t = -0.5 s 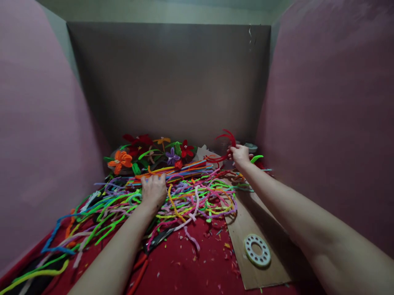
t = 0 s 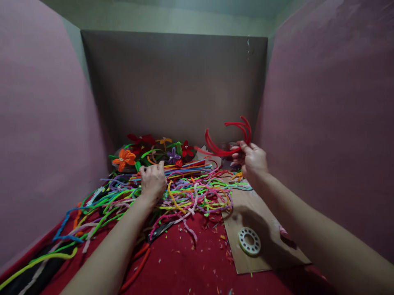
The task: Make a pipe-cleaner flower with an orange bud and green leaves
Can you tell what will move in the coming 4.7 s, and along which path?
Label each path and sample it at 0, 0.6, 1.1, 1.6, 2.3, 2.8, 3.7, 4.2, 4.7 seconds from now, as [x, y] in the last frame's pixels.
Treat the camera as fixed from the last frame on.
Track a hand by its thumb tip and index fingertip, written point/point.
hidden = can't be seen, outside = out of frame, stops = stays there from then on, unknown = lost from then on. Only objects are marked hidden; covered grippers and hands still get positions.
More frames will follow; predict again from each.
bunch of red pipe cleaners: [230, 145] [201, 186] [170, 189] [190, 196] [201, 202] stops
single red pipe cleaner: hidden hidden [229, 166] [223, 182] [201, 195] [196, 196] [197, 199] [195, 215] [200, 216]
left hand: [163, 171]/[164, 162] [200, 188]/[201, 191] [177, 191]/[174, 192] [205, 199]/[204, 198] [213, 212]/[212, 204] [207, 204]/[209, 206] [203, 202]/[202, 205] [196, 196]/[190, 204] [202, 199]/[195, 206]
right hand: [242, 143]/[240, 143] [214, 187]/[216, 193] [248, 170]/[245, 175] [218, 191]/[217, 197] [205, 211]/[202, 220] [210, 210]/[205, 209] [204, 218]/[208, 226] [198, 233]/[203, 238] [201, 228]/[199, 229]

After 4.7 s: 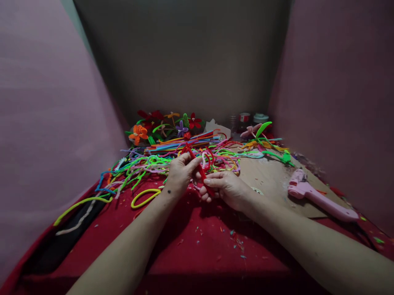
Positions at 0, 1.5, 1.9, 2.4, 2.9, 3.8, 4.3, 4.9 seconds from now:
single red pipe cleaner: [203, 173] [206, 166] [209, 164] [208, 161] [208, 166] [207, 168] stops
left hand: [204, 158]/[199, 165] [211, 165]/[205, 173] [212, 166]/[207, 173] [208, 171]/[212, 171] [206, 182]/[202, 189] [212, 177]/[212, 178] [209, 172]/[204, 179] [208, 175]/[202, 182]
right hand: [204, 182]/[202, 183] [208, 181]/[209, 184] [212, 175]/[213, 176] [215, 177]/[217, 178] [213, 183]/[212, 190] [209, 180]/[211, 186] [207, 178]/[207, 186] [211, 171]/[203, 171]

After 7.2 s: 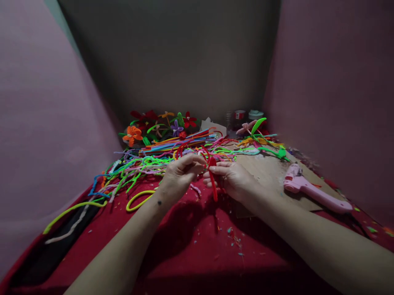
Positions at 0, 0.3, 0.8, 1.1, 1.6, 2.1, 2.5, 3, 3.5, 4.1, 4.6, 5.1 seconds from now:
single red pipe cleaner: [212, 173] [217, 170] [213, 171] [210, 169] [211, 170] [210, 171] [211, 169] [209, 171] [205, 169] [208, 170] [209, 169] [211, 168]
left hand: [204, 167]/[207, 166] [213, 184]/[223, 186] [208, 175]/[211, 177] [207, 176]/[207, 182] [208, 177]/[205, 185] [207, 181]/[205, 185] [216, 183]/[219, 180] [211, 182]/[210, 182] [212, 173]/[202, 175] [210, 177]/[207, 180] [210, 174]/[210, 174] [207, 181]/[202, 187]
right hand: [209, 170]/[210, 169] [212, 169]/[217, 166] [208, 172]/[214, 170] [208, 173]/[214, 171] [208, 175]/[215, 173] [208, 177]/[215, 178] [209, 176]/[215, 176] [207, 178]/[212, 178] [204, 176]/[206, 177] [207, 175]/[209, 178] [210, 172]/[212, 173] [213, 170]/[217, 170]

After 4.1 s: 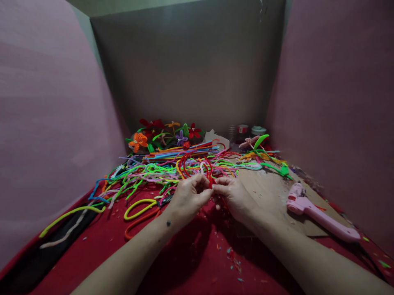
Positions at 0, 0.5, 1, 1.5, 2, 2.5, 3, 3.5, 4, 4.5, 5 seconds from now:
single red pipe cleaner: [211, 184] [213, 183] [214, 182] [213, 179] [214, 180] [213, 184] [206, 175] [210, 175] [210, 176] stops
left hand: [213, 190]/[210, 193] [213, 188]/[213, 188] [209, 194]/[204, 200] [216, 189]/[214, 187] [215, 189]/[211, 189] [216, 191]/[214, 195] [204, 180]/[200, 184] [208, 187]/[208, 188] stops
right hand: [210, 189]/[212, 191] [213, 185]/[215, 186] [216, 184]/[220, 184] [213, 182]/[215, 183] [212, 181]/[212, 182] [213, 179]/[217, 186] [206, 188]/[213, 197] [216, 175]/[219, 175] [216, 175]/[218, 174] [216, 173]/[220, 174] [212, 183]/[211, 183]

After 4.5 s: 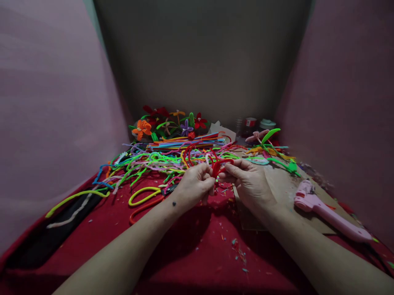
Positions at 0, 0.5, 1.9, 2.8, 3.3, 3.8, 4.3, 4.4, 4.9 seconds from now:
single red pipe cleaner: [217, 167] [215, 168] [222, 177] [226, 183] [223, 180] [220, 173] [218, 194] [218, 197] [216, 191]
left hand: [215, 182]/[216, 180] [215, 180]/[216, 177] [213, 182]/[214, 185] [225, 186]/[221, 195] [227, 186]/[220, 192] [223, 185]/[217, 185] [217, 184]/[217, 184] [218, 185]/[215, 189] [215, 178]/[213, 182]
right hand: [225, 164]/[228, 166] [220, 175]/[219, 175] [225, 164]/[227, 173] [225, 165]/[227, 172] [222, 170]/[223, 175] [217, 177]/[219, 180] [215, 193]/[217, 196] [215, 194]/[218, 198] [212, 190]/[210, 194]

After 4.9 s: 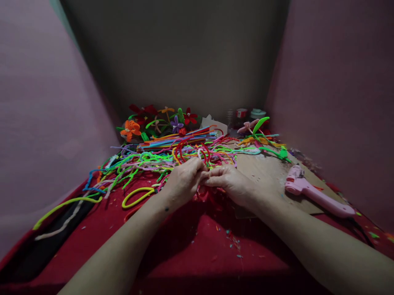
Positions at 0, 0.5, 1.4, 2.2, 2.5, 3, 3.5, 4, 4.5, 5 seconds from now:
single red pipe cleaner: [207, 185] [212, 172] [214, 169] [213, 167] [212, 169] [213, 167] [212, 163] [212, 166] [213, 173] [212, 172]
left hand: [206, 172]/[204, 177] [208, 178]/[202, 186] [213, 169]/[211, 165] [215, 172]/[215, 170] [212, 174]/[214, 173] [215, 172]/[210, 173] [214, 168]/[210, 172] [214, 169]/[207, 180] [214, 173]/[211, 177] [216, 172]/[213, 180]
right hand: [203, 185]/[201, 188] [208, 168]/[210, 171] [213, 162]/[214, 162] [215, 171]/[215, 166] [214, 174]/[215, 164] [212, 175]/[209, 168] [212, 172]/[214, 168] [211, 167]/[211, 163] [212, 162]/[212, 170] [212, 161]/[214, 170]

